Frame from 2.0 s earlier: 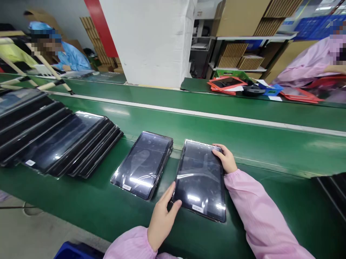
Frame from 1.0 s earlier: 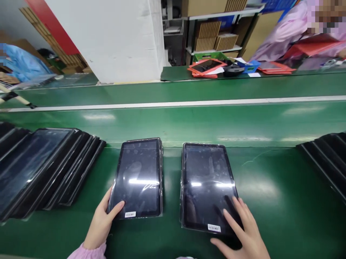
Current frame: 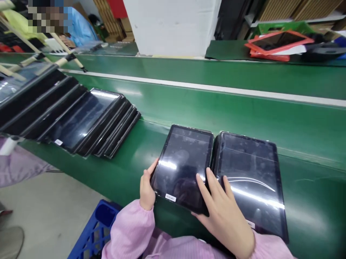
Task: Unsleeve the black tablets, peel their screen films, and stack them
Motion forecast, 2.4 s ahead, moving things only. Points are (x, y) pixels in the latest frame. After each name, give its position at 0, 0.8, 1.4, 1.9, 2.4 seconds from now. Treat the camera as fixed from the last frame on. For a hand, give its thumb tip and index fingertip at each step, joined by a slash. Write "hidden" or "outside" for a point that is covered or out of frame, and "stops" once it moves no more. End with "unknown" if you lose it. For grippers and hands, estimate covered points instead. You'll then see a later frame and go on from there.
clear screen film: (184, 167) (185, 165) (170, 158) (162, 160) (164, 166)
left hand: (145, 167)/(158, 158) (157, 192)/(161, 184) (145, 175)/(146, 178) (147, 183)/(145, 190) (155, 190)/(150, 196)
right hand: (194, 205)/(195, 176) (212, 202)/(204, 186) (206, 211)/(196, 204) (205, 206)/(198, 204) (222, 185)/(207, 169)

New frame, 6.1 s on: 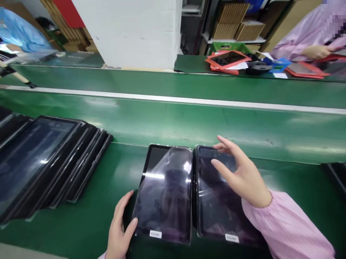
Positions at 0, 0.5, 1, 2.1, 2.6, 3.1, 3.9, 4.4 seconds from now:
black tablet: (223, 193) (230, 204) (233, 202) (234, 196) (231, 199) (233, 203) (232, 202) (228, 195)
clear screen film: (223, 193) (231, 205) (236, 205) (242, 200) (267, 222) outside (259, 210) (247, 211)
left hand: (133, 212)/(129, 193) (210, 251)/(222, 231) (216, 243)/(228, 227) (198, 203)/(208, 199) (198, 200)/(204, 196) (200, 199)/(198, 179) (203, 183)/(197, 161) (198, 195)/(202, 190)
right hand: (214, 161)/(217, 138) (248, 199)/(243, 182) (231, 161)/(230, 151) (262, 169)/(254, 167) (287, 230)/(283, 231) outside (262, 217)/(253, 198) (252, 201)/(243, 178)

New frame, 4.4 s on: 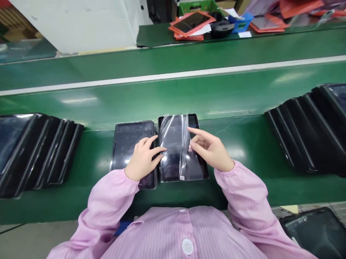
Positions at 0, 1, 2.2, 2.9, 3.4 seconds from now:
black tablet: (182, 147) (180, 146) (142, 160) (130, 157) (141, 138)
black tablet: (132, 150) (132, 150) (132, 150) (132, 117) (131, 75)
clear screen film: (176, 146) (180, 143) (143, 160) (131, 157) (142, 137)
left hand: (161, 153)/(165, 150) (153, 149)/(157, 148) unknown
right hand: (191, 143)/(186, 128) (202, 132)/(198, 135) (160, 155)/(163, 149) (148, 157)/(154, 146) (160, 143)/(165, 136)

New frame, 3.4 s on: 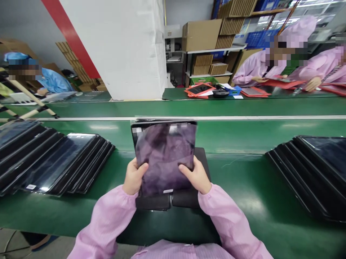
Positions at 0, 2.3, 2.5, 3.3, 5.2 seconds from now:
black tablet: (165, 158) (183, 153) (185, 153) (184, 150) (185, 147)
black tablet: (165, 121) (190, 154) (192, 154) (192, 152) (196, 150)
clear screen film: (165, 158) (179, 153) (180, 153) (181, 151) (183, 148)
left hand: (150, 161)/(149, 158) (177, 137)/(187, 142) stops
right hand: (177, 164)/(179, 160) (186, 142)/(184, 133) (187, 142)/(185, 134) (190, 140)/(185, 132) (197, 141)/(187, 134)

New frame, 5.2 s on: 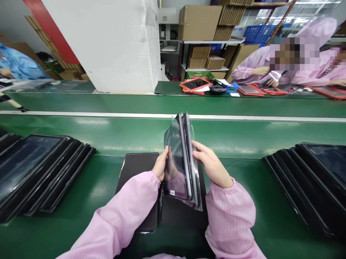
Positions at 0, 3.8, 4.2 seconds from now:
right hand: (192, 151)/(180, 140) (193, 157)/(184, 147) (195, 155)/(185, 147)

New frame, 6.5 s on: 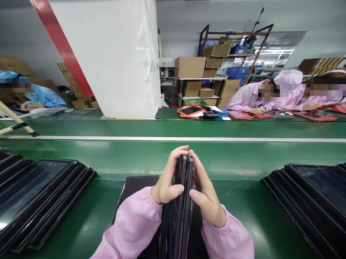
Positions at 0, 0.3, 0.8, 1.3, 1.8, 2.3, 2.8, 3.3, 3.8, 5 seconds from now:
black tablet: (180, 205) (179, 207) (178, 210) (179, 213) (182, 218) (185, 223) (186, 225) (189, 228) (188, 239) (186, 225)
black tablet: (188, 205) (188, 207) (187, 210) (190, 213) (192, 218) (197, 223) (199, 226) (201, 229) (199, 240) (201, 221)
left hand: (184, 189)/(188, 155) (187, 196)/(189, 157) unknown
right hand: (190, 187)/(192, 154) (188, 192)/(192, 156) (188, 192)/(191, 158) (192, 190)/(192, 162) (195, 195)/(194, 166) (201, 195)/(197, 172) (204, 200)/(199, 178) (205, 199)/(202, 179) (194, 209)/(200, 180) (188, 217)/(203, 188)

